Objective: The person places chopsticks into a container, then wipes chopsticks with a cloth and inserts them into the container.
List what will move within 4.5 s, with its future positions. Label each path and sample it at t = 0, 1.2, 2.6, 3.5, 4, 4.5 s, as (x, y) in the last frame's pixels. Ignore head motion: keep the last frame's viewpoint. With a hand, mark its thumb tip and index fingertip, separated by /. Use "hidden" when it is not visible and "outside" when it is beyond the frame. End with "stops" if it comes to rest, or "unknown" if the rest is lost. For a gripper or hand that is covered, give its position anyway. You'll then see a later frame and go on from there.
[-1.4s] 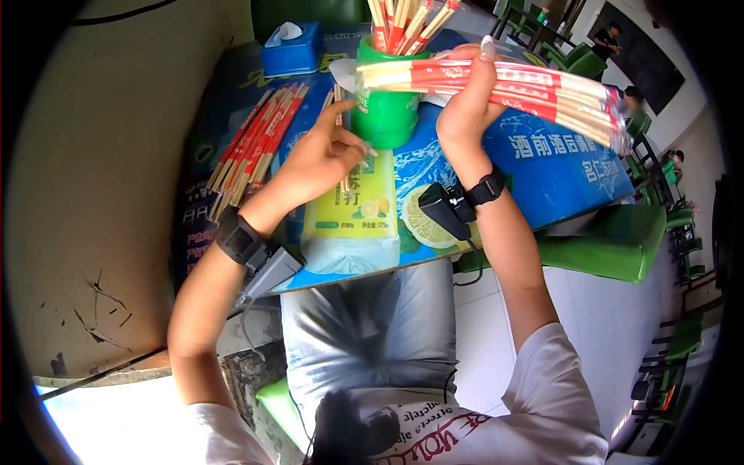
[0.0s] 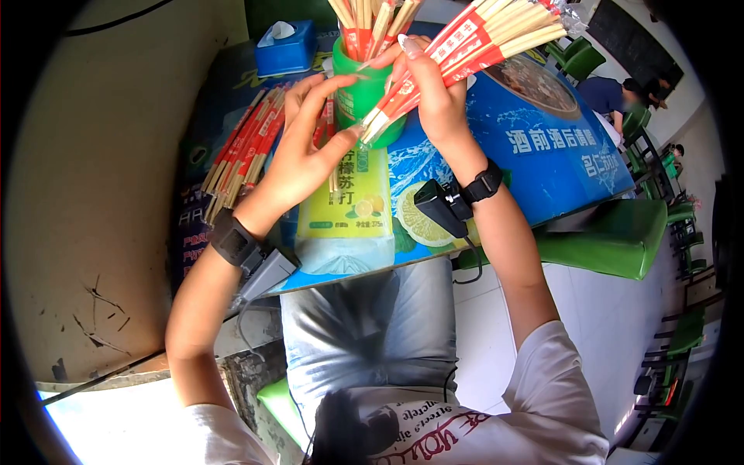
bundle of red-wrapped chopsticks: (456, 58) (435, 67) (474, 76) (502, 74) stops
left hand: (351, 131)/(348, 80) (356, 139)/(356, 92) (330, 125)/(332, 80) (335, 128)/(336, 79) (345, 140)/(355, 91) (357, 158)/(379, 106)
right hand: (404, 46)/(386, 66) (383, 59)/(382, 67) (447, 48)/(426, 71) (524, 50)/(480, 47) (457, 31)/(444, 56) (450, 27)/(447, 51)

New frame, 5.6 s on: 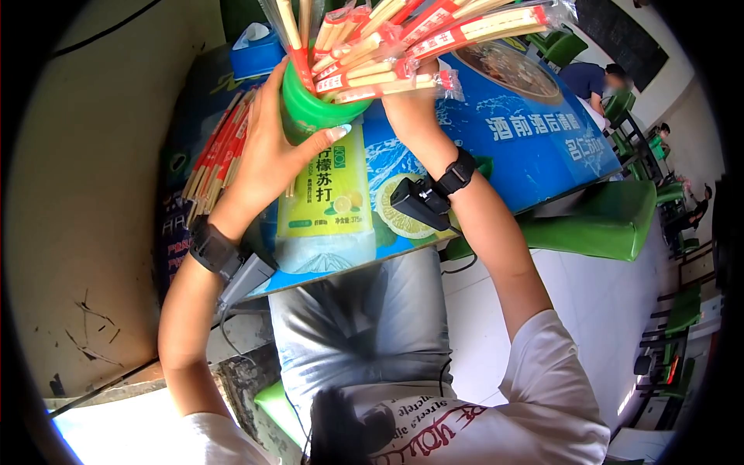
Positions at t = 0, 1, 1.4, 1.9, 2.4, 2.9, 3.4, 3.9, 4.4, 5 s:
bundle of red-wrapped chopsticks: (413, 41) (346, 28) (335, 24) (346, 29) (341, 26) (340, 27) (340, 25) (338, 27) (336, 36) (350, 35)
green plastic chopstick container: (322, 102) (312, 93) (307, 92) (317, 100) (314, 99) (314, 98) (313, 99) (313, 99) (315, 98) (325, 102)
left hand: (337, 134)/(288, 63) (314, 121)/(275, 69) (308, 128)/(268, 75) (317, 129)/(284, 73) (316, 127)/(284, 75) unknown
right hand: (371, 52)/(373, 31) (371, 43)/(356, 37) (347, 52)/(343, 38) (372, 41)/(350, 34) (356, 47)/(346, 31) (355, 48)/(348, 31) (355, 48)/(344, 31) (354, 47)/(346, 31) (354, 49)/(347, 30) (374, 43)/(353, 32)

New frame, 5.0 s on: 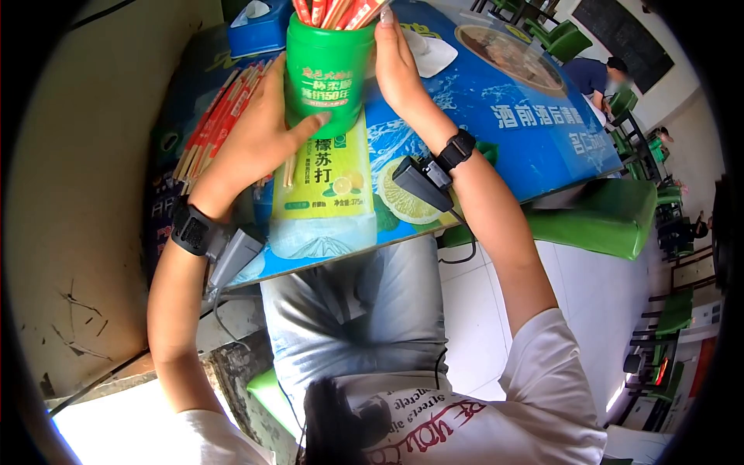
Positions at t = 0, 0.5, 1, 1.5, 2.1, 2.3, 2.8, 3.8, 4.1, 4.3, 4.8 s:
green plastic chopstick container: (328, 77) (343, 77) stops
white cloth: (425, 53) (425, 53) (404, 56) (404, 57) (403, 57) (404, 59) (402, 60) stops
red-wrapped chopstick pair: hidden hidden (280, 124) (278, 113) (275, 100) (278, 100) stops
left hand: (324, 119)/(291, 52) (308, 147)/(294, 82) (303, 151)/(289, 91) (288, 126)/(282, 83) (278, 106)/(279, 72) (281, 104)/(282, 72) (288, 104)/(287, 81) stops
right hand: (384, 18)/(361, 7) (388, 36)/(386, 35) (381, 69)/(397, 48) (381, 66)/(401, 43) (383, 70)/(410, 49) (387, 70)/(413, 53) (387, 68)/(410, 56) (384, 74)/(397, 52) stops

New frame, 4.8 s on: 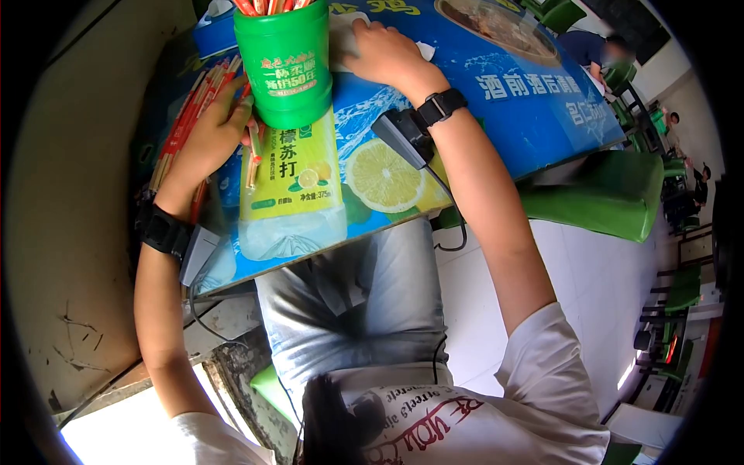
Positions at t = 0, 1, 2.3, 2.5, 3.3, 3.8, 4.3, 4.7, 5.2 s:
white cloth: (351, 41) (352, 53) (378, 57) outside outside outside outside outside outside
red-wrapped chopstick pair: (243, 99) (246, 98) (258, 86) (231, 64) (213, 80) (162, 85) (206, 63) (265, 70) (239, 92)
left hand: (246, 102)/(248, 79) (246, 101)/(251, 82) (263, 107)/(266, 58) (239, 90)/(232, 50) (229, 89)/(213, 20) (181, 97)/(130, 42) (225, 98)/(214, 21) (263, 133)/(289, 45) (262, 109)/(266, 31)
right hand: (348, 56)/(360, 29) (344, 55)/(356, 26) (358, 29)/(370, 13) outside (288, 29)/outside (276, 42)/outside (311, 16)/outside outside (308, 21)/outside

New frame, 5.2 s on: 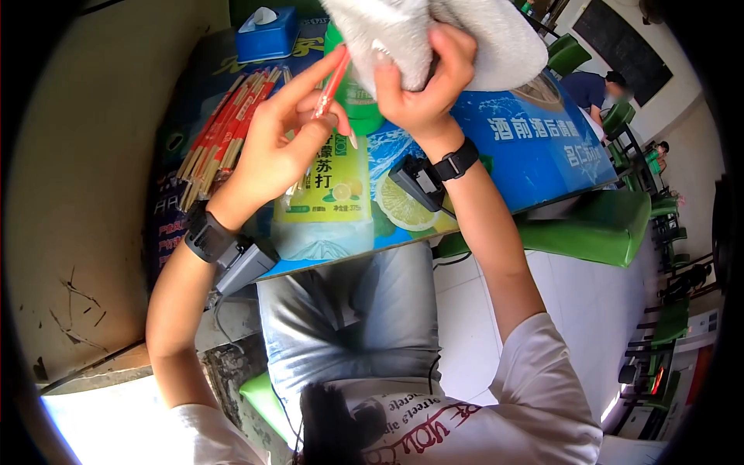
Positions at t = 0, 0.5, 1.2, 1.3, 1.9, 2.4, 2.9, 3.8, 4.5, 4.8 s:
white cloth: (428, 33) (405, 32) (432, 31) (458, 36) (461, 41) (440, 48) (417, 73) (419, 34) (396, 35) (398, 36)
red-wrapped chopstick pair: (324, 102) (318, 100) (338, 104) (347, 110) (422, 295) (355, 293) hidden hidden hidden hidden
red-wrapped chopstick pair: (288, 79) (288, 79) (288, 79) (288, 79) (288, 79) (288, 79) (294, 119) (292, 126) (303, 73) (307, 66)
left hand: (331, 121)/(344, 55) (331, 108)/(333, 52) (340, 124)/(353, 69) (345, 132)/(363, 75) (370, 191)/(403, 156) (373, 222)/(388, 195) (308, 138)/(293, 126) (300, 140)/(297, 111) (317, 89)/(313, 42) (315, 85)/(311, 42)
right hand: (379, 56)/(430, 28) (359, 71)/(396, 42) (379, 58)/(425, 30) (408, 42)/(469, 21) (424, 30)/(476, 15) (435, 29)/(471, 13) (423, 54)/(437, 53) (378, 48)/(417, 18) (364, 62)/(392, 33) (363, 58)/(385, 27)

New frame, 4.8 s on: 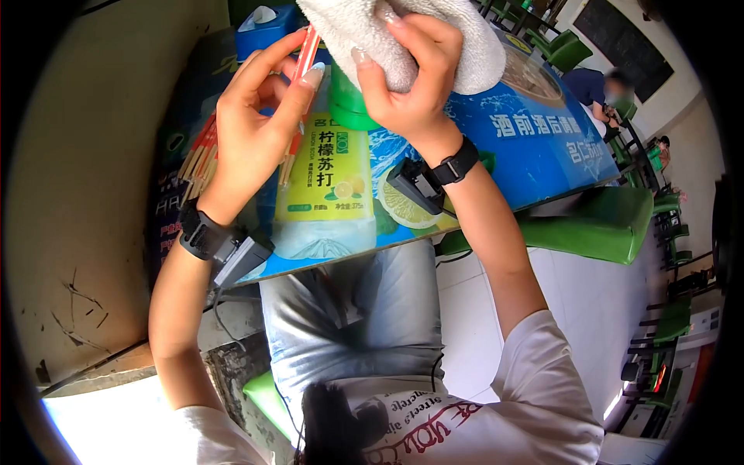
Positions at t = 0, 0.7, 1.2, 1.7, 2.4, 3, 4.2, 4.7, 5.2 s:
white cloth: (398, 33) (378, 42) (367, 35) (360, 39) (347, 42) (363, 33) (334, 40) (461, 50) (435, 46)
red-wrapped chopstick pair: (306, 64) (336, 102) (342, 123) (339, 123) (338, 145) (341, 118) hidden (308, 39) (359, 85)
left hand: (315, 83)/(310, 39) (337, 120)/(347, 95) (337, 125)/(349, 115) (337, 125)/(348, 109) (337, 129)/(338, 134) (338, 125)/(340, 137) (321, 110)/(330, 117) (309, 80)/(326, 85) (355, 112)/(362, 129)
right hand: (362, 56)/(384, 23) (348, 68)/(348, 32) (339, 79)/(326, 48) (334, 80)/(316, 53) (330, 86)/(302, 62) (347, 68)/(351, 31) (327, 102)/(303, 78) (435, 36)/(500, 23) (401, 52)/(457, 18)

